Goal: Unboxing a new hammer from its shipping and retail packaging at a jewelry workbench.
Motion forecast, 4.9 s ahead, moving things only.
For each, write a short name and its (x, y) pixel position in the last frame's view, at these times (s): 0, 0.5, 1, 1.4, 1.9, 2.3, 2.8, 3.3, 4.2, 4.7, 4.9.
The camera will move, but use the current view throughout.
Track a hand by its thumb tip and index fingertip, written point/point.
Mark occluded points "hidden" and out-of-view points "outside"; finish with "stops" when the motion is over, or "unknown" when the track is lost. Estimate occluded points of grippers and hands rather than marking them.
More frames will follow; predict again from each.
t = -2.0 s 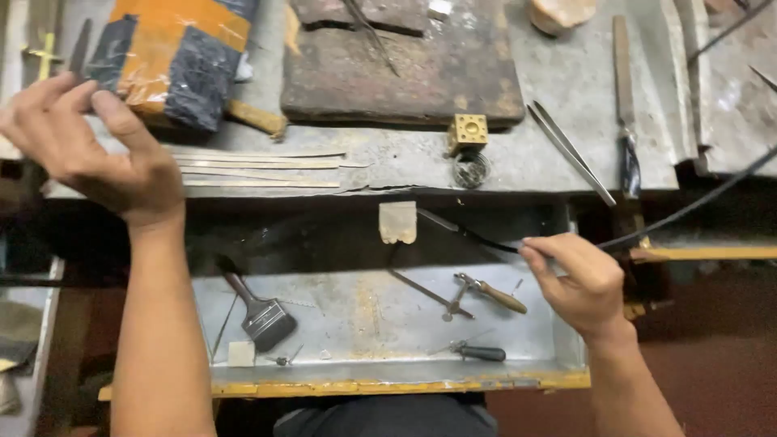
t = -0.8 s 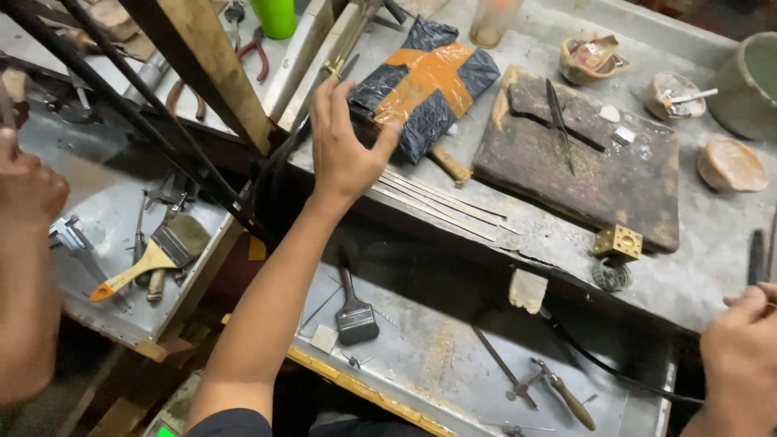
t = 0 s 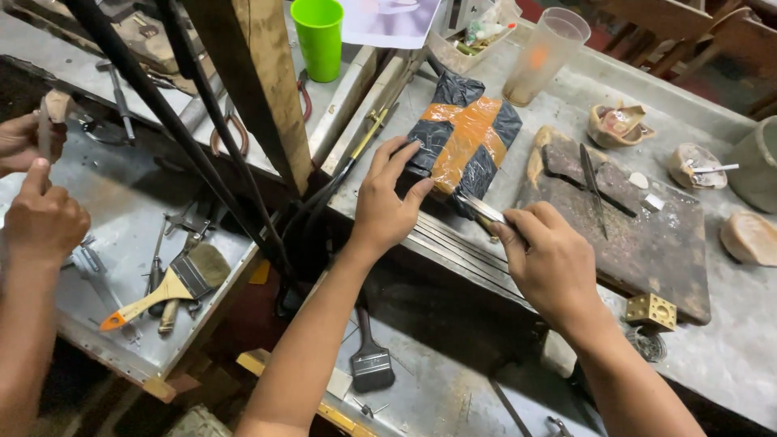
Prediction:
black plastic parcel with orange tape: (464, 136) (460, 137) (461, 137) (454, 141) (459, 146) (461, 137) (465, 139) (470, 143) (483, 150) (479, 149) (473, 147)
long steel tweezers: (492, 215) (479, 209) (476, 205) (469, 200) (448, 239) (493, 208) (496, 213) (484, 216) (468, 218) (488, 224) (486, 222)
left hand: (434, 182)/(419, 145) (434, 192)/(418, 148) (430, 189)/(419, 149) (446, 203)/(394, 127) (426, 174)/(412, 153) (465, 137)/(437, 115) (493, 160)/(469, 108) (490, 166)/(473, 110) (493, 184)/(492, 125) (493, 170)/(483, 118) (493, 168)/(480, 117)
right hand: (497, 222)/(506, 216) (479, 214)/(487, 215) (466, 206)/(478, 211) (468, 202)/(475, 211) (435, 243)/(459, 240) (483, 213)/(511, 221) (479, 214)/(507, 217) (479, 223)/(495, 218) (462, 232)/(485, 218) (482, 232)/(512, 233) (478, 230)/(504, 229)

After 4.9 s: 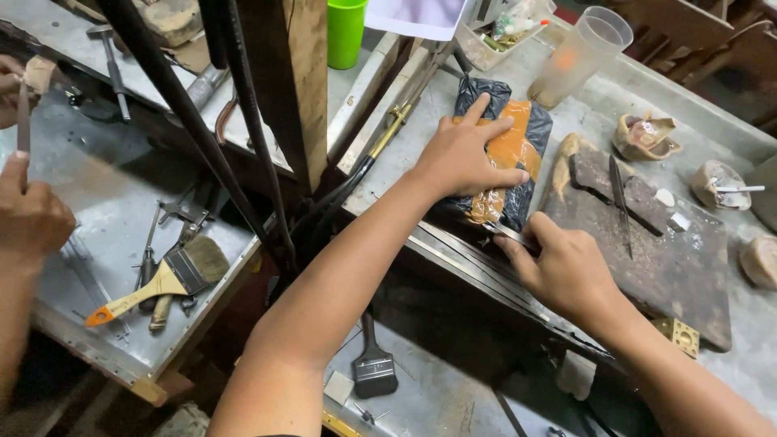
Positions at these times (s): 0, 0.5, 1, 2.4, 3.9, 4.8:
long steel tweezers: (512, 235) (483, 216) (522, 230) (504, 253) (525, 203) (532, 195)
left hand: (526, 179)/(512, 120) (527, 177)/(509, 119) (526, 172)/(505, 119) (527, 176)/(509, 120) (502, 215)/(511, 224) (475, 229)/(482, 236)
right hand: (502, 243)/(529, 244) (479, 225)/(511, 226) (510, 237)/(541, 241) (490, 259)/(532, 255) (521, 216)/(512, 201) (519, 199)/(521, 204)

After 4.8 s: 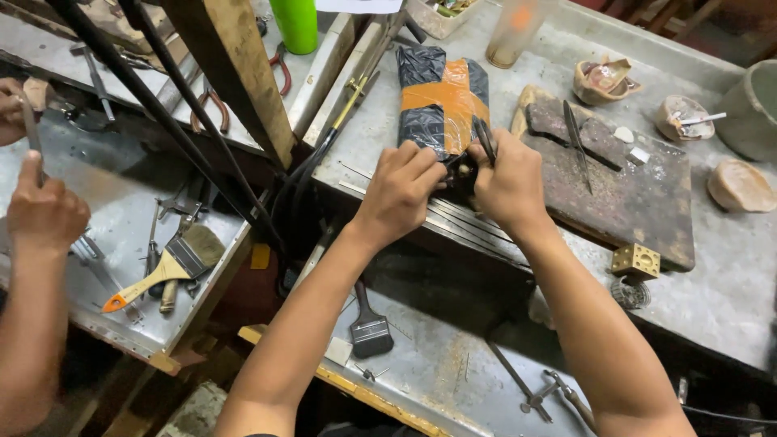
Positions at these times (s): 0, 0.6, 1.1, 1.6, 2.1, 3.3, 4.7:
black plastic parcel with orange tape: (443, 109) (454, 117) (450, 128) (444, 145) (440, 148) (540, 113) (439, 189)
long steel tweezers: (486, 141) (454, 169) (499, 144) (479, 188) (451, 206) (607, 221) (627, 233)
left hand: (431, 176)/(438, 182) (414, 174)/(398, 142) (385, 185)/(398, 157) (435, 195)/(397, 174) (383, 199)/(395, 213) (554, 113)/(574, 70) (669, 60)/(600, 101)
right hand: (474, 147)/(478, 151) (444, 174)/(446, 153) (485, 136)/(479, 154) (472, 168)/(469, 181) (434, 198)/(433, 192) (570, 157)/(583, 171) (573, 185)/(623, 172)

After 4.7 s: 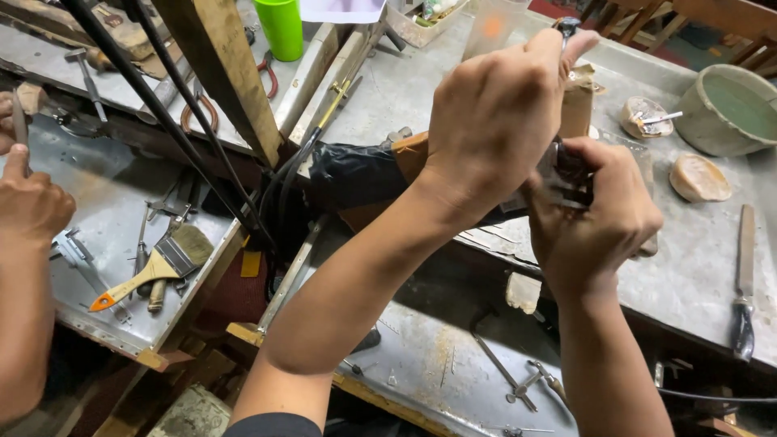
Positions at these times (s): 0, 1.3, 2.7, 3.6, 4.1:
black plastic parcel with orange tape: (407, 170) (440, 127) (410, 172) (407, 159) (403, 168)
long steel tweezers: (561, 194) (695, 272) (684, 286) stops
crumpled white tissue: hidden hidden (509, 253) (501, 129) (501, 129)
left hand: (587, 48)/(540, 87) (331, 98)/(361, 109) (387, 263)/(321, 233) (424, 212)/(410, 213) (397, 257)/(347, 233)
right hand: (521, 161)/(565, 150) (686, 277)/(700, 264) (519, 253)/(530, 264) (450, 238)/(450, 234) (456, 232)/(452, 233)

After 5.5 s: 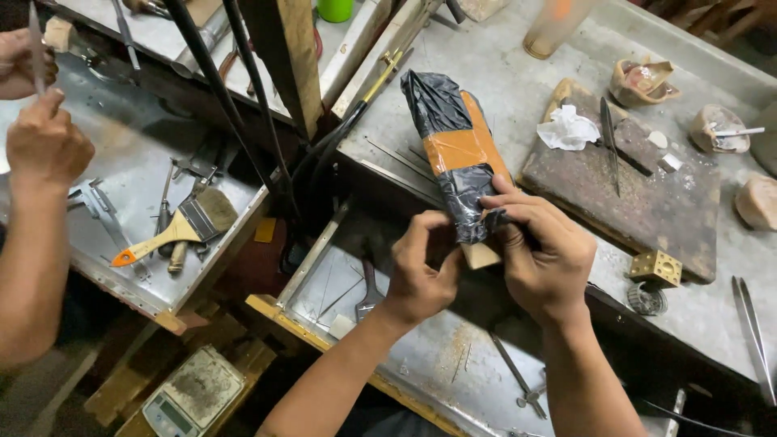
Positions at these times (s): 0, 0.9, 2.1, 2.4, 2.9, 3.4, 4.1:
left hand: (465, 242)/(451, 224) (463, 226)/(459, 242) (473, 249)/(466, 251) (486, 221)/(486, 226) (484, 211)/(491, 217) (490, 192)/(482, 207) (480, 151)/(462, 176)
right hand: (498, 213)/(490, 223) (489, 195)/(484, 188) (522, 242)/(521, 233) (502, 243)/(512, 245) (496, 222)/(501, 221) (482, 232)/(485, 245) (485, 243)/(511, 274)

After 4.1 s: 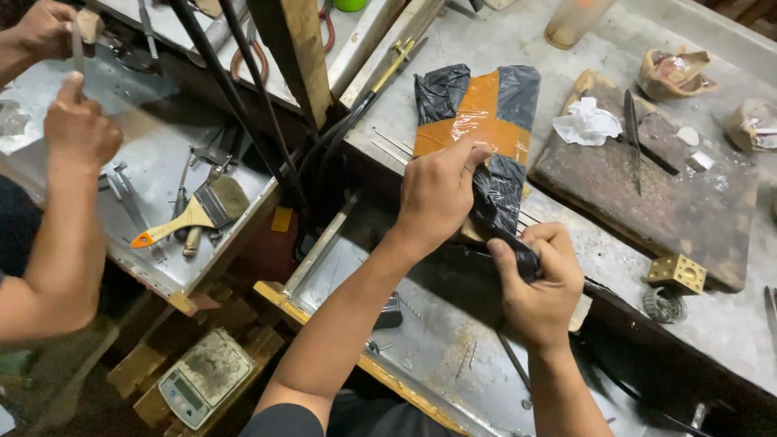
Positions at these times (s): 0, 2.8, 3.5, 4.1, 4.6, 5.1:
black plastic parcel with orange tape: (476, 146) (466, 276) (539, 43) (521, 90) (485, 121) (476, 124)
long steel tweezers: (771, 313) (771, 313) (771, 313) (771, 313) (771, 313) outside
wooden-handled ball-peen hammer: hidden (539, 150) (543, 122) (545, 106) (531, 124) (531, 124)
bunch of thin metal strips: (391, 146) (391, 146) (466, 196) (505, 222) (517, 168) (517, 168)
right hand: (493, 241)/(519, 274) (536, 409)/(542, 368) (472, 185)/(493, 162) (516, 127)/(526, 122) outside outside

